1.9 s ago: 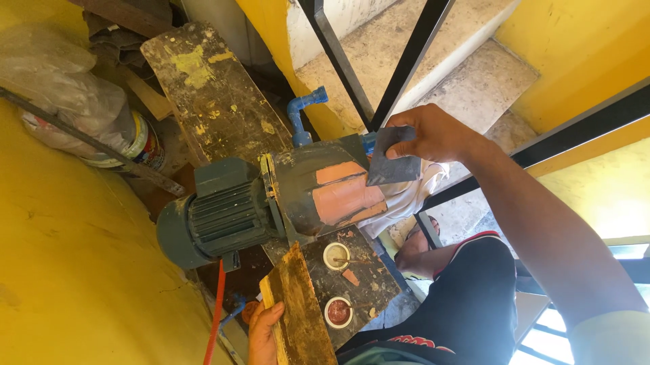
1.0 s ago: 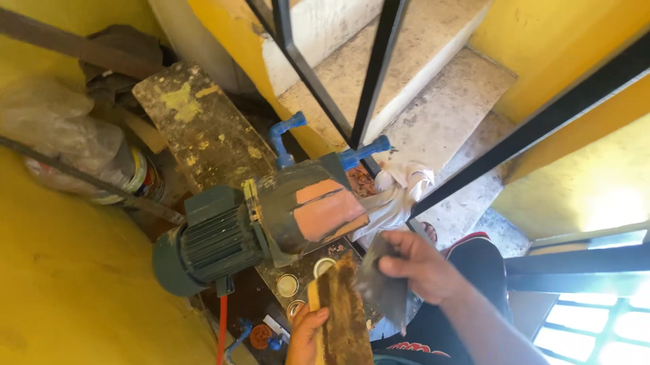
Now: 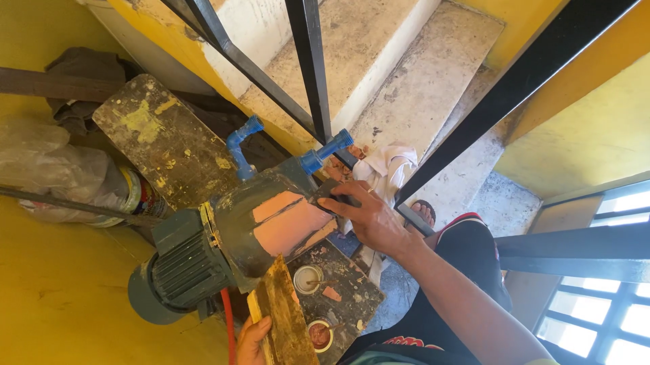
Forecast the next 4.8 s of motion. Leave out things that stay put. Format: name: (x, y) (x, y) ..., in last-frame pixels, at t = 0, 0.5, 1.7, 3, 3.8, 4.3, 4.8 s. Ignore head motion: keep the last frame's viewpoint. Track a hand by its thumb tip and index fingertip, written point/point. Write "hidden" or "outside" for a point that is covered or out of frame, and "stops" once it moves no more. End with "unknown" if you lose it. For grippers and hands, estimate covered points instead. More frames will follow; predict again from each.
dark metal putty scraper blade: (335, 195) (349, 208) (368, 267) (335, 202) (346, 211) (344, 195) (344, 201)
wide scraper with wooden handle: (279, 316) (283, 314) (306, 300) (245, 322) (243, 319) (242, 323) (245, 325)
left hand: (265, 317)/(273, 299) (269, 316)/(277, 294) (296, 304)/(298, 300) (226, 335)/(223, 331) (225, 334)/(222, 329) (222, 340)/(220, 340) (223, 342)/(221, 356)
right hand: (353, 210)/(323, 202) (357, 224)/(336, 214) (383, 290)/(351, 277) (352, 216)/(331, 206) (364, 232)/(338, 216) (367, 209)/(341, 198) (357, 219)/(336, 213)

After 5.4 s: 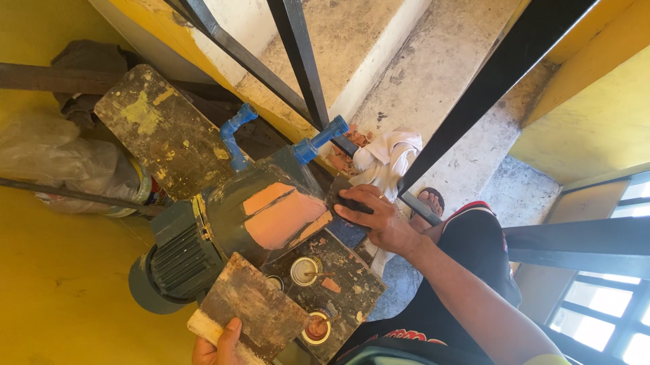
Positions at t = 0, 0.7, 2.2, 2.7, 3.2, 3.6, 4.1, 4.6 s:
dark metal putty scraper blade: (345, 199) (347, 186) (361, 185) (353, 181) (363, 182) (364, 185) (363, 198) (353, 198)
left hand: (233, 324)/(229, 315) (226, 327)/(225, 330) (226, 324)/(223, 329) (234, 329)/(228, 321) (234, 333)/(232, 339) (230, 333)/(225, 325) (232, 325)/(221, 301) (243, 322)/(234, 296)
right hand: (364, 219)/(335, 210) (368, 198)/(337, 195) (385, 209)/(354, 196) (366, 201)/(340, 201) (375, 200)/(349, 203) (388, 244)/(350, 207) (386, 254)/(346, 215) (368, 228)/(332, 209)

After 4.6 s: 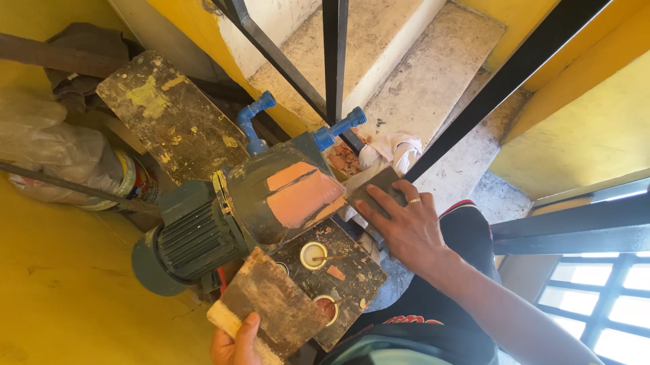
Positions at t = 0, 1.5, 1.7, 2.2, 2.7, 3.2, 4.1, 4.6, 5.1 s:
dark metal putty scraper blade: (376, 193) (365, 196) (369, 201) (346, 269) (391, 203) (354, 179) (347, 144) (361, 172) (347, 156)
wide scraper with wooden handle: (267, 307) (276, 289) (276, 288) (326, 298) (309, 294) (315, 314) (317, 326) (316, 334) (314, 339)
left hand: (256, 316)/(244, 291) (254, 290)/(261, 271) (256, 288)/(263, 268) (304, 293)/(313, 278) (288, 299)/(293, 285) (296, 325)/(294, 313) (299, 340)/(293, 327) (298, 346)/(290, 335) (298, 353)/(292, 342)
right hand: (387, 222)/(357, 202) (378, 253)/(344, 203) (384, 253)/(349, 207) (343, 305)/(336, 283) (384, 210)/(385, 202) (364, 180)/(355, 173) (351, 148)/(344, 132) (366, 176)/(357, 162) (348, 161)/(340, 146)

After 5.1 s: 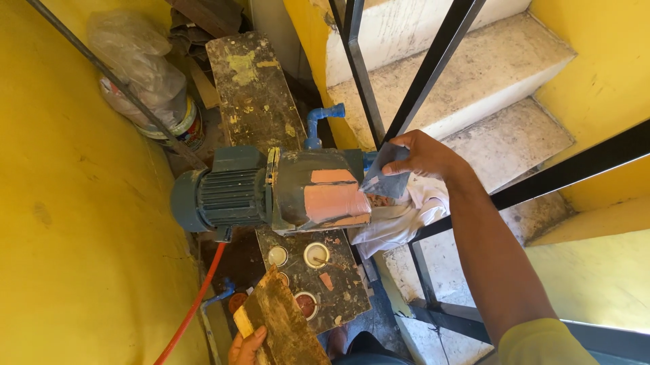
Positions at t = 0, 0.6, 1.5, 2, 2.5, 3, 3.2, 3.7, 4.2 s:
dark metal putty scraper blade: (387, 172) (386, 191) (397, 212) (388, 190) (396, 220) (375, 290) (388, 291) (391, 299) (379, 314)
wide scraper with wooden handle: (279, 323) (273, 318) (275, 322) (272, 324) (277, 325) (331, 318) (329, 314) (345, 313) (323, 286)
left hand: (260, 327)/(259, 316) (256, 325)/(256, 311) (258, 328)/(258, 315) (257, 328)/(256, 314) (260, 329)/(258, 317) (311, 321)/(318, 305) (310, 314)/(318, 302) (329, 307)/(342, 290) (309, 281)/(315, 266)
right hand: (386, 176)/(385, 162) (394, 210)/(388, 197) (403, 236)/(389, 215) (397, 208)/(379, 193) (403, 238)/(391, 223) (384, 317)/(369, 304) (396, 314)/(381, 299) (398, 287)/(381, 280) (389, 344)/(385, 325)

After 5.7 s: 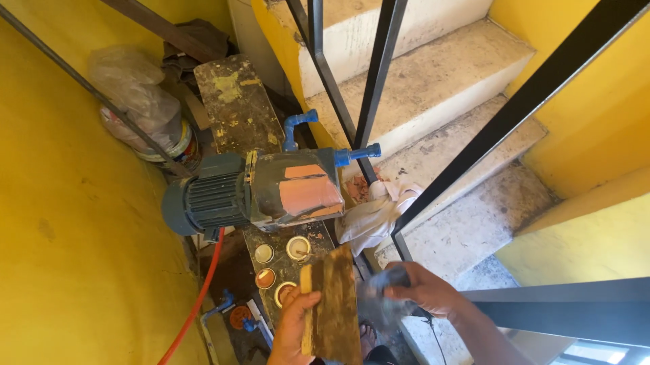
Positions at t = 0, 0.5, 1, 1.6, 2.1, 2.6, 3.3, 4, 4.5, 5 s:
dark metal putty scraper blade: (380, 299) (367, 276) (376, 279) (345, 268) (366, 262) (355, 253) (360, 267) (375, 283) (342, 297) (383, 290)
wide scraper with wooden handle: (329, 303) (336, 300) (314, 277) (302, 289) (261, 307) (256, 332) (277, 328) (275, 320) (274, 319) (311, 316)
left hand: (316, 294)/(328, 278) (320, 291)/(333, 282) (296, 274)/(303, 262) (293, 290)/(296, 272) (248, 306)/(246, 290) (242, 335)/(238, 316) (263, 325)/(261, 311) (260, 320)/(255, 304) (258, 319)/(255, 297) (293, 312)/(297, 304)
right hand: (386, 301)/(385, 278) (369, 298)/(359, 280) (384, 293)/(369, 271) (360, 298)/(332, 270) (365, 255)/(364, 244) (355, 244)/(353, 234) (360, 262)/(358, 247) (374, 292)/(382, 282) (356, 321)/(347, 309) (391, 298)/(396, 282)

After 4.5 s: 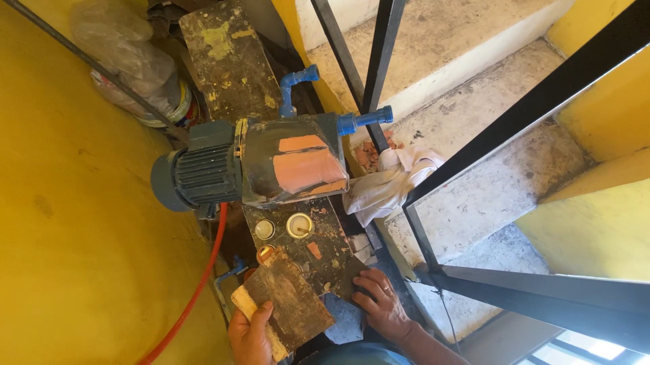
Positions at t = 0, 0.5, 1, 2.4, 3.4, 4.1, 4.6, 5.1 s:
dark metal putty scraper blade: (352, 280) (396, 274) (387, 301) (381, 267) (380, 286) (381, 274) (392, 242) (372, 245)
wide scraper with wooden handle: (282, 304) (320, 299) (330, 304) (330, 297) (318, 305) (325, 299) (293, 308) (288, 324)
left hand: (266, 306)/(262, 283) (302, 297)/(306, 287) (314, 292)/(327, 275) (318, 294)/(315, 269) (304, 296)/(316, 275) (311, 293)/(310, 270) (280, 308)/(280, 286) (270, 325)/(270, 308)
right hand: (367, 304)/(358, 294) (405, 282)/(410, 265) (391, 312)/(391, 306) (393, 305)/(371, 274) (384, 279)/(374, 255) (397, 302)/(372, 279) (397, 235)/(398, 220) (371, 239)/(365, 226)

